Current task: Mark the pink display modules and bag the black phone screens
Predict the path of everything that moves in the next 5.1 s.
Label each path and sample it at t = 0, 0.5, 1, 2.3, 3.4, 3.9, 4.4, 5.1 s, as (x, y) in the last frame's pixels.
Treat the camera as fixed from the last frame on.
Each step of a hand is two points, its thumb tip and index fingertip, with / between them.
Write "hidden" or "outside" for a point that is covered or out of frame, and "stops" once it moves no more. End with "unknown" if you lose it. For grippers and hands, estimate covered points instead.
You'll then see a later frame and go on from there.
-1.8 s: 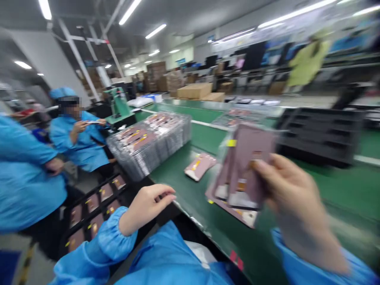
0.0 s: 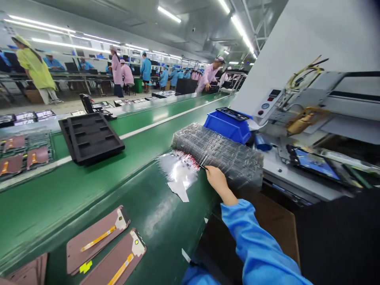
black marker pen: (203, 167) (191, 187) (171, 222) (108, 246) hidden hidden (117, 263) (97, 261)
pink display module: (116, 261) (116, 261) (116, 261) (112, 271) hidden hidden (103, 261) (101, 244)
pink display module: (98, 239) (98, 239) (98, 239) (97, 256) hidden hidden hidden hidden

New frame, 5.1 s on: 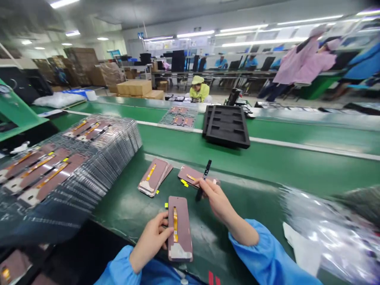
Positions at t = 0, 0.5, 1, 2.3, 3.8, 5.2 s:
black marker pen: (203, 180) (184, 216) (214, 184) (196, 210) (202, 199) (193, 205)
black pen cap: (199, 195) (168, 228) (134, 193) (136, 163) stops
pink display module in clear bag: (153, 176) (153, 176) (153, 176) (153, 176) (146, 168) (184, 228)
left hand: (175, 228)/(174, 217) (177, 227)/(182, 229) (133, 198)/(137, 194) (175, 219)/(180, 213) (146, 163)/(142, 164) (173, 213)/(175, 205)
right hand: (199, 179)/(193, 185) (176, 208)/(176, 222) (210, 176)/(206, 185) (182, 205)/(184, 210) (187, 195)/(191, 204) (179, 202)/(182, 209)

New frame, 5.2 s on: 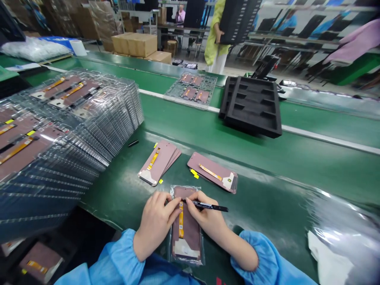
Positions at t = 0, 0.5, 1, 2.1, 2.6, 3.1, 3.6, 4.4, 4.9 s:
black marker pen: (205, 205) (208, 204) (215, 202) (238, 194) (229, 200) (221, 204) (210, 204) (225, 200) (225, 202)
pink display module: (157, 162) (157, 162) (158, 161) (182, 221) (187, 223) stops
pink display module: hidden hidden hidden (153, 158) (153, 158) (153, 158) (153, 158) (154, 154) (147, 151)
left hand: (177, 209)/(180, 200) (178, 210)/(181, 200) (158, 161)/(149, 157) (181, 219)/(174, 208) (184, 215)/(188, 206) (185, 208)/(186, 201) (185, 207)/(187, 199) (164, 171)/(160, 162) (156, 145)/(148, 146)
right hand: (188, 199)/(190, 207) (189, 199)/(192, 207) (195, 195)/(198, 204) (219, 186)/(220, 193) (210, 190)/(211, 199) (200, 196)/(202, 204) (192, 199)/(194, 206) (204, 192)/(207, 199) (205, 193)/(206, 200)

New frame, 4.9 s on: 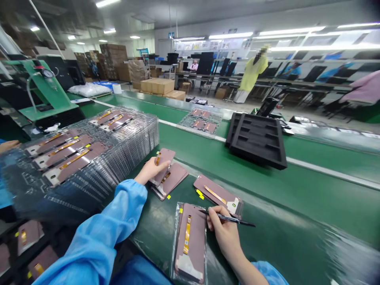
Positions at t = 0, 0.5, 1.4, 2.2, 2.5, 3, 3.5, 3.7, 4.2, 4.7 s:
black marker pen: (227, 219) (245, 213) (211, 217) (223, 215) (224, 214) (240, 211) (229, 218) (220, 220) stops
pink display module: (161, 166) (190, 236) (192, 240) (192, 240) (192, 240) (192, 240) hidden hidden hidden hidden
pink display module: hidden (172, 176) (172, 176) (172, 176) (170, 177) (184, 211) (194, 236) stops
left hand: (170, 161)/(162, 162) (188, 229)/(180, 202) (187, 218)/(189, 213) (177, 191)/(176, 188) (171, 176)/(163, 170) (183, 211)/(178, 194) (187, 242)/(187, 221) (189, 232)/(191, 230) (192, 241)/(182, 236) (188, 231)/(189, 228)
right hand: (209, 207)/(210, 216) (225, 199)/(225, 208) (194, 210)/(196, 218) (205, 204)/(207, 214) (205, 204)/(208, 213) (222, 200)/(222, 208) (213, 208)/(211, 210) (205, 211)/(202, 211) stops

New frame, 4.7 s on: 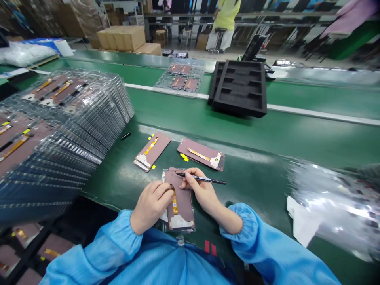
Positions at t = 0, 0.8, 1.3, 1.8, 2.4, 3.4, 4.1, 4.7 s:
black marker pen: (201, 179) (193, 185) (199, 182) (204, 178) (208, 173) (211, 175) (191, 180) (194, 179)
pink display module: (152, 150) (152, 150) (152, 150) (154, 149) (137, 159) (178, 198) stops
left hand: (172, 196)/(173, 194) (169, 195)/(170, 190) (170, 195)/(169, 191) (156, 151)/(146, 142) (130, 149)/(137, 151) (171, 197)/(174, 188) stops
right hand: (186, 174)/(185, 176) (178, 181)/(179, 187) (181, 179)/(183, 185) (187, 173)/(189, 179) (192, 169)/(194, 175) (193, 170)/(195, 176) (175, 178)/(176, 184) (177, 177)/(178, 183)

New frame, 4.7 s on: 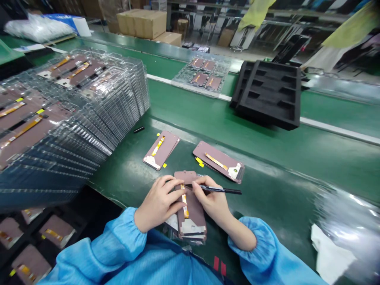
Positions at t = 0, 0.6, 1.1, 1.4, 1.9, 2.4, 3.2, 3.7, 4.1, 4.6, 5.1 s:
black marker pen: (214, 188) (227, 189) (242, 182) (239, 181) (213, 191) (208, 189) (220, 185) (223, 185) (224, 183) (239, 180) (245, 176)
pink display module: (161, 150) (158, 144) (181, 198) (189, 206) (188, 208) (188, 208) (188, 208) (188, 208) (188, 208) (188, 208) hidden
pink display module: hidden hidden (156, 147) (156, 147) (156, 147) (156, 147) (156, 147) (160, 139) (163, 131) (171, 115) (196, 212)
left hand: (184, 203)/(188, 192) (163, 151)/(152, 142) (179, 195)/(176, 183) (182, 205)/(176, 200) (182, 190)/(186, 185) (183, 190)/(186, 185) (166, 157)/(162, 152) (177, 144)/(173, 133) (187, 135)/(185, 127) (179, 118)/(175, 118) (191, 251)/(203, 247)
right hand: (193, 183)/(194, 189) (207, 180)/(206, 186) (223, 171)/(219, 177) (220, 172)/(218, 179) (194, 185)/(195, 193) (191, 184)/(192, 191) (203, 178)/(203, 186) (205, 178)/(204, 186) (206, 177)/(205, 185) (227, 170)/(223, 177) (232, 167)/(230, 173)

